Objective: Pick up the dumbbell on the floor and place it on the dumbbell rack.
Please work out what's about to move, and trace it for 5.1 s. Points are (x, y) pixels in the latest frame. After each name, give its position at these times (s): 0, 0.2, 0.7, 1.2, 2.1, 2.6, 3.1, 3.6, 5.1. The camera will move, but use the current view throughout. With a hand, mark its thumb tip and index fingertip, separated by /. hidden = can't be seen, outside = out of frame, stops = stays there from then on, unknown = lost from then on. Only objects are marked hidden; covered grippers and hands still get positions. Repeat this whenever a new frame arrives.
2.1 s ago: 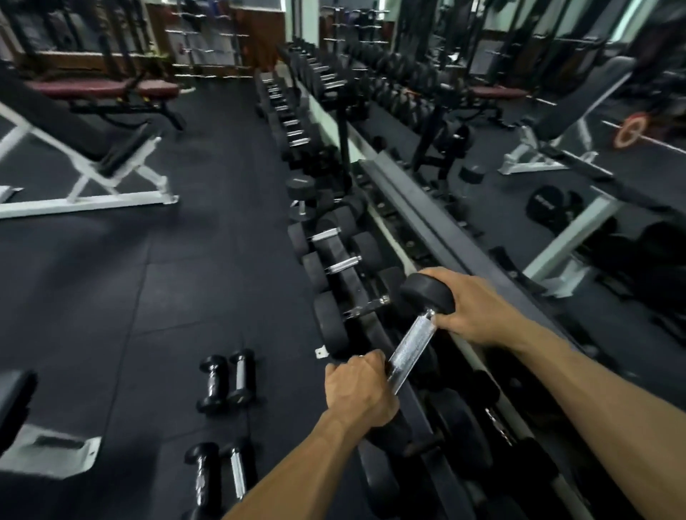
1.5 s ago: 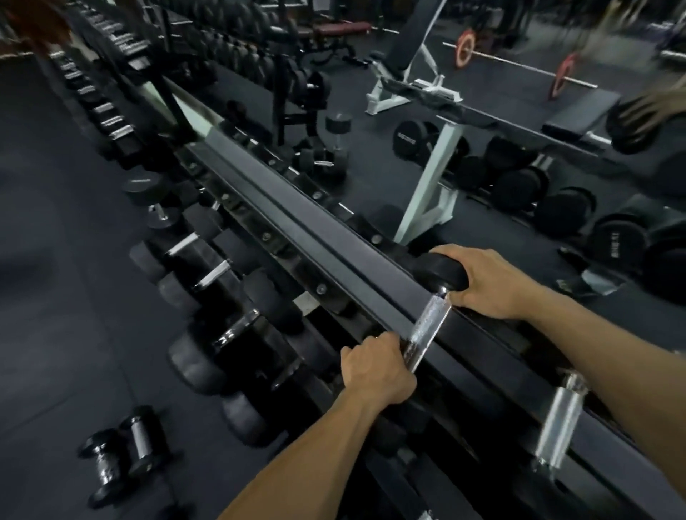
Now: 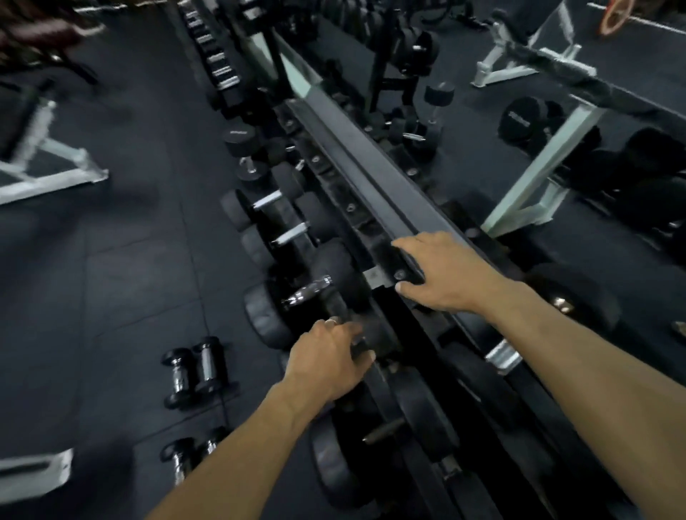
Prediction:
small black dumbbell with straight steel handle: (219, 448) (219, 448) (219, 448) (219, 448) (224, 459) (203, 455) (139, 404) (192, 297) (444, 231)
left hand: (375, 347)/(362, 330) (273, 377)/(264, 355) (95, 485)/(93, 466) (189, 474)/(179, 470) (235, 473)/(225, 474) (211, 474)/(205, 470) (145, 432)/(135, 434) (192, 332)/(184, 332) (428, 262)/(424, 257)
right hand: (394, 282)/(393, 234) (279, 315)/(279, 268) (91, 423)/(90, 386) (181, 438)/(174, 417) (211, 444)/(208, 441) (194, 434)/(190, 428) (142, 371)/(139, 361) (207, 261)/(201, 252) (461, 214)/(465, 211)

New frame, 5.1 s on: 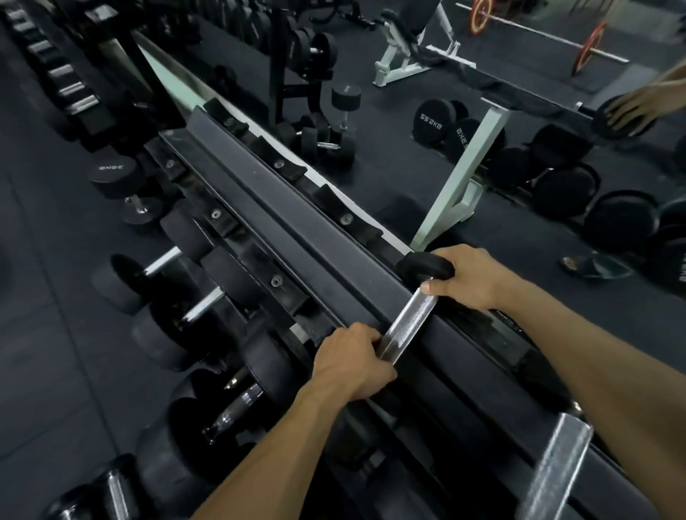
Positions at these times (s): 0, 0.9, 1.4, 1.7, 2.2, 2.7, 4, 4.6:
small black dumbbell with straight steel handle: (407, 324) (387, 322) stops
left hand: (393, 368)/(385, 356) (245, 379)/(232, 372) outside outside outside outside outside outside
right hand: (420, 288)/(422, 280) (227, 322)/(238, 274) outside outside outside outside outside outside

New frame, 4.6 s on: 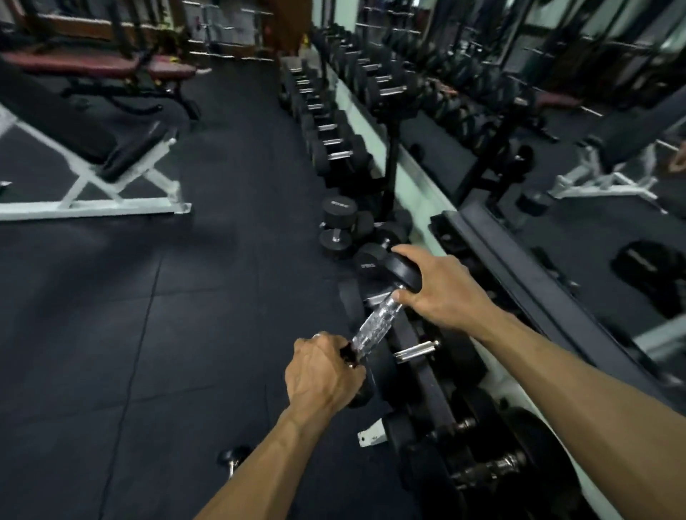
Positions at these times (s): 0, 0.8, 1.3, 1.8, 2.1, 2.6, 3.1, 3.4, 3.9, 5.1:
small black dumbbell with contoured chrome handle: (376, 326) (605, 331) (615, 340) (614, 334) stops
small black dumbbell with straight steel handle: (266, 477) (266, 477) (266, 477) (266, 477) (266, 477) (266, 477) (266, 477) (267, 474) (274, 475) (286, 354)
left hand: (355, 360)/(350, 360) (569, 355)/(565, 355) (579, 356)/(572, 351) (565, 330)/(531, 325) (467, 324)/(441, 317) (293, 391)/(275, 392) (262, 474)/(248, 471) (276, 489)/(258, 475) (276, 489)/(264, 478) (278, 386)/(276, 368)
right hand: (391, 294)/(391, 246) (612, 319)/(614, 287) (626, 332)/(627, 307) (580, 299)/(585, 274) (472, 295)/(471, 269) (301, 352)/(301, 326) (258, 447)/(257, 423) (263, 459)/(262, 434) (263, 453)/(258, 445) (285, 324)/(288, 321)

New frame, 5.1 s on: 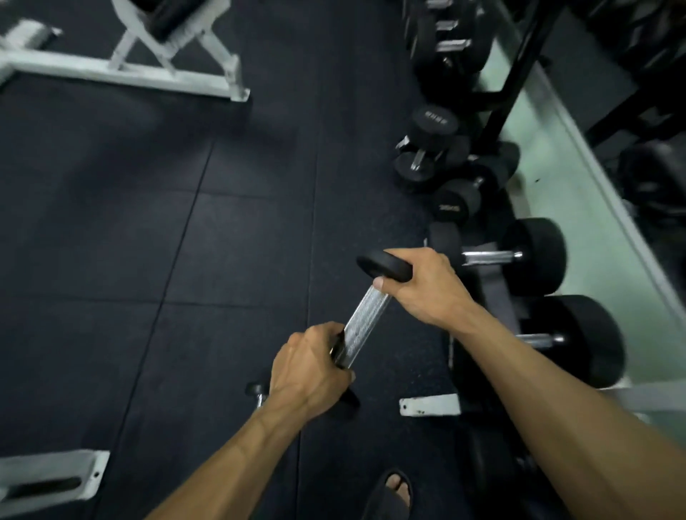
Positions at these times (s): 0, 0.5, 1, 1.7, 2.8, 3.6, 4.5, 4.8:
small black dumbbell with straight steel handle: (363, 321) outside outside outside hidden hidden hidden hidden
small black dumbbell with contoured chrome handle: (258, 401) hidden hidden hidden hidden (243, 415) (256, 409) (254, 375)
left hand: (349, 371)/(349, 342) (668, 287)/(676, 256) outside outside (375, 301)/(349, 280) (253, 434)/(243, 431) (263, 429)/(254, 425) (258, 399)/(250, 399)
right hand: (375, 281)/(380, 277) outside outside outside (391, 242)/(390, 204) (249, 404)/(247, 377) (254, 390)/(251, 373) (255, 353)/(254, 333)

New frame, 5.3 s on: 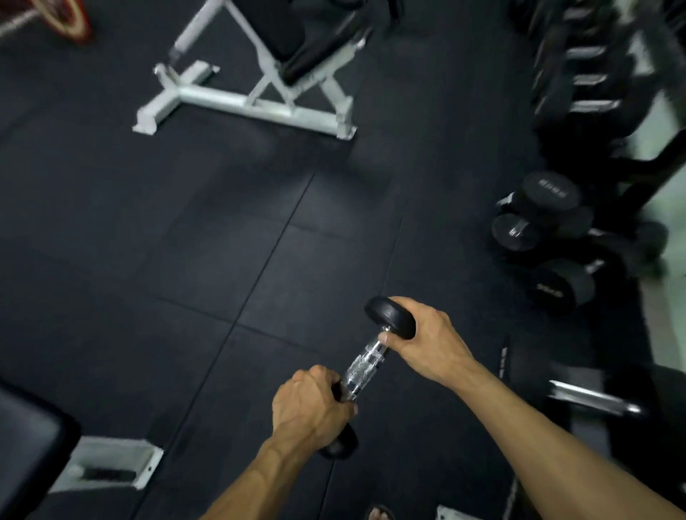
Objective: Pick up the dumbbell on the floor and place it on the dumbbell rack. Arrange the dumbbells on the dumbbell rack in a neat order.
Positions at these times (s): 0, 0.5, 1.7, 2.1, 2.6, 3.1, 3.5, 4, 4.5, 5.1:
small black dumbbell with contoured chrome handle: (363, 367) (594, 281) outside outside outside outside stops
left hand: (357, 403)/(337, 400) (563, 321)/(535, 309) outside outside outside outside outside outside outside outside
right hand: (378, 336)/(381, 303) (627, 250)/(631, 211) outside outside outside outside outside outside outside unknown

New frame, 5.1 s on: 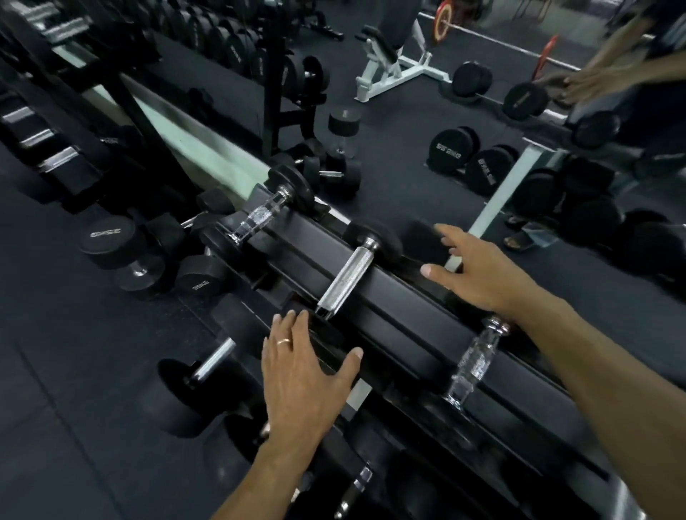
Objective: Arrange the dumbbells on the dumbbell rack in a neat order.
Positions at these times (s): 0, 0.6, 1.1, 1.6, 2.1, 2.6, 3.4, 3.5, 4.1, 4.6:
small black dumbbell with straight steel handle: (626, 502) (626, 502) (626, 502) (626, 502) (636, 486) (631, 482) (639, 486) stops
left hand: (359, 346)/(301, 306) (507, 453)/(416, 374) (499, 453)/(418, 376) outside/(497, 471) outside outside/(579, 509) outside/(589, 519) outside outside outside
right hand: (423, 268)/(435, 222) (514, 329)/(510, 302) (513, 332)/(510, 305) (614, 411)/(612, 363) (679, 438)/(658, 393) (680, 437)/(674, 432) outside/(674, 406) outside outside outside

